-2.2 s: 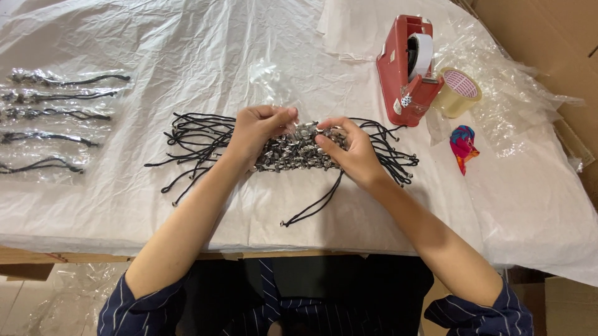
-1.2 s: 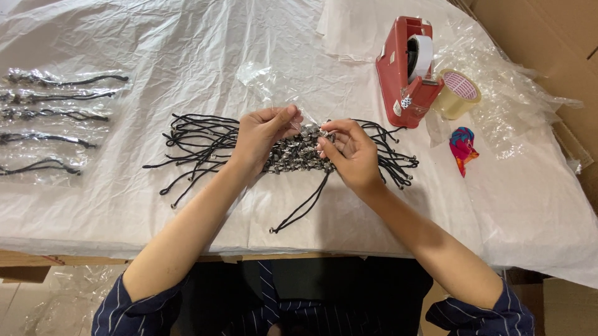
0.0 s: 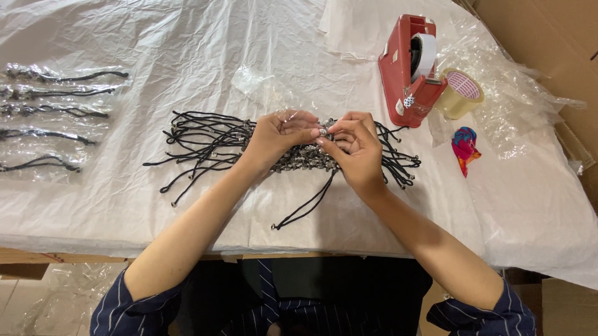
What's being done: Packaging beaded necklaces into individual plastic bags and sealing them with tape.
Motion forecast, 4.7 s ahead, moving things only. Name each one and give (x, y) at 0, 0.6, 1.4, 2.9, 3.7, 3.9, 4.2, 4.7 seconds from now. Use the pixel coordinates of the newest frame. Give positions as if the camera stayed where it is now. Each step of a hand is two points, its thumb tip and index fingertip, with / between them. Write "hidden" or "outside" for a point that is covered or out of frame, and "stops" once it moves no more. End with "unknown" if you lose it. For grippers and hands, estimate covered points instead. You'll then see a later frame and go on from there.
narrow clear plastic bag: (275, 95) (270, 93) (269, 91) (267, 95) (262, 99) stops
left hand: (319, 134)/(316, 119) (314, 130)/(308, 112) (311, 124)/(303, 107) (316, 132)/(311, 116) stops
right hand: (322, 139)/(331, 131) (317, 143)/(333, 120) (314, 142)/(314, 137) (325, 135)/(333, 129) (331, 131)/(334, 125) (329, 133)/(334, 128) (324, 136)/(329, 129) (324, 139)/(332, 123)

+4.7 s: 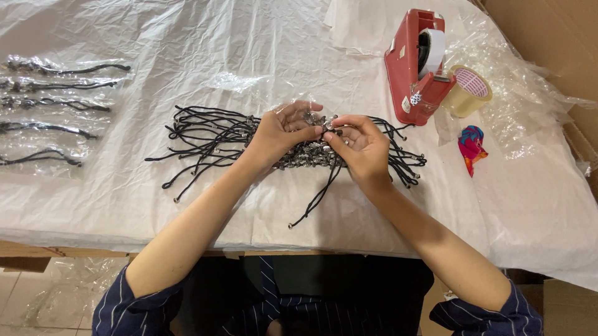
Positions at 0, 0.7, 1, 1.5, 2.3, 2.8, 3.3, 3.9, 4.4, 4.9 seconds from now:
narrow clear plastic bag: (264, 94) (255, 96) (259, 98) (263, 97) (274, 90) (288, 87) (297, 88) (283, 84) (284, 90) (281, 91)
left hand: (320, 133)/(318, 109) (314, 120)/(308, 99) (319, 131)/(311, 106) (322, 121)/(323, 104) (317, 126)/(313, 101) (315, 125)/(308, 103) (321, 133)/(313, 105) (313, 120)/(300, 103) (325, 132)/(319, 108) (324, 131)/(321, 113)
right hand: (327, 137)/(336, 120) (329, 132)/(332, 116) (337, 127)/(336, 119) (335, 129)/(338, 123) (330, 132)/(333, 125) (329, 132)/(331, 128) (335, 128)/(343, 128) (324, 137)/(333, 126) (336, 128)/(341, 119) (335, 128)/(342, 120)

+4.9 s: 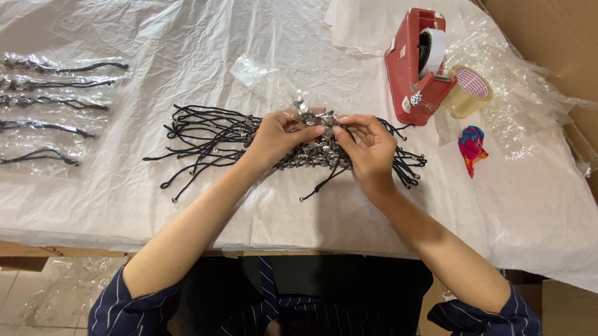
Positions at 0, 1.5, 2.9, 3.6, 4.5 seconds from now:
narrow clear plastic bag: (280, 91) (274, 94) (269, 93) (263, 88) (265, 86)
left hand: (324, 132)/(320, 113) (318, 122)/(309, 108) (318, 122)/(310, 99) (319, 118)/(316, 121) (315, 121)/(313, 109)
right hand: (335, 129)/(342, 121) (335, 127)/(340, 119) (331, 130)/(338, 114) (330, 132)/(325, 115) (327, 136)/(323, 118)

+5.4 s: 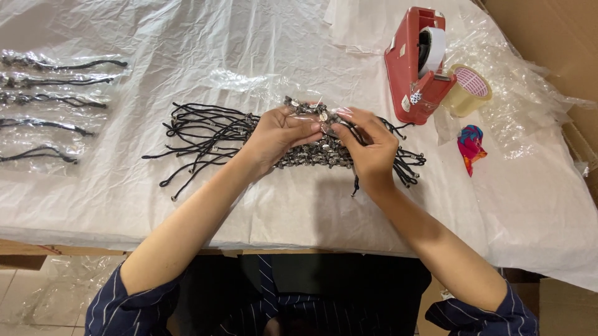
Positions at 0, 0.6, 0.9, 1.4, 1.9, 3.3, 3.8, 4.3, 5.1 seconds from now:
black cord necklace with silver beads: (323, 116) (350, 94) (306, 100) (278, 32) outside outside outside outside (357, 10)
narrow clear plastic bag: (278, 98) (305, 92) (244, 106) (263, 44) (350, 18) (316, 24) (311, 44) (328, 46) (330, 63)
left hand: (317, 124)/(307, 117) (315, 114)/(218, 60) (301, 110)/(301, 92) (288, 45)/(290, 36) outside outside outside outside outside
right hand: (333, 126)/(339, 113) (365, 102)/(367, 86) (309, 101)/(308, 91) (292, 48)/(273, 13) outside outside outside outside outside

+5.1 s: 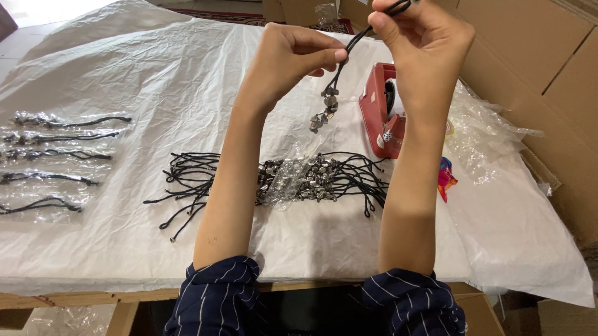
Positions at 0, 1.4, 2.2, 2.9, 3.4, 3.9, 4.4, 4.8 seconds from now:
black cord necklace with silver beads: (335, 82) (287, 54) (313, 69) (319, 82) (315, 80) (339, 84) (325, 128) (322, 125)
narrow clear plastic bag: (316, 121) (282, 91) (308, 101) (315, 100) (313, 96) (337, 89) (330, 94) (330, 95)
left hand: (347, 55)/(347, 51) outside/(271, 23) (322, 14)/(323, 10) (326, 10)/(327, 4) outside (318, 1)/outside outside (341, 69)/(338, 59)
right hand: (370, 11)/(377, 5) (295, 67)/(303, 57) (364, 5)/(374, 5) (344, 19)/(356, 1) (331, 24)/(342, 17) outside/(375, 3) (356, 11)/(361, 13) (371, 3)/(375, 2)

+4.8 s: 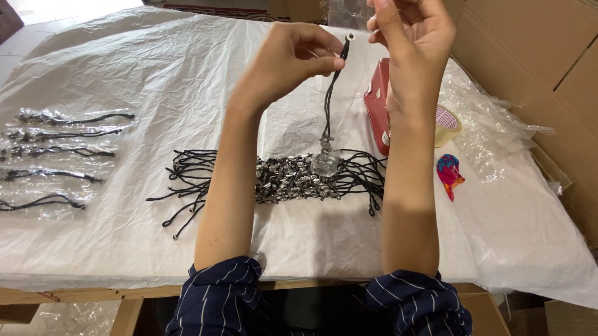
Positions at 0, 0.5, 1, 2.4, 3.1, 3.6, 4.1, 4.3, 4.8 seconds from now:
black cord necklace with silver beads: (327, 121) (315, 87) (321, 122) (326, 175) (330, 159) (328, 151) stops
narrow clear plastic bag: (335, 91) (315, 75) (322, 122) (326, 175) (330, 161) (330, 152) stops
left hand: (346, 65)/(343, 55) (315, 5)/outside (308, 117)/(312, 120) (316, 214)/(313, 217) (326, 174)/(333, 180) (331, 156)/(335, 155) (336, 161)/(335, 161) (330, 166)/(326, 161) (329, 169)/(313, 153)
right hand: outside (321, 119)/(317, 102) (312, 138)/(320, 128) (332, 216)/(330, 212) (338, 197)/(337, 195) (343, 174)/(343, 164) (344, 161)/(345, 157) (345, 161)/(346, 156) (350, 152)/(354, 148)

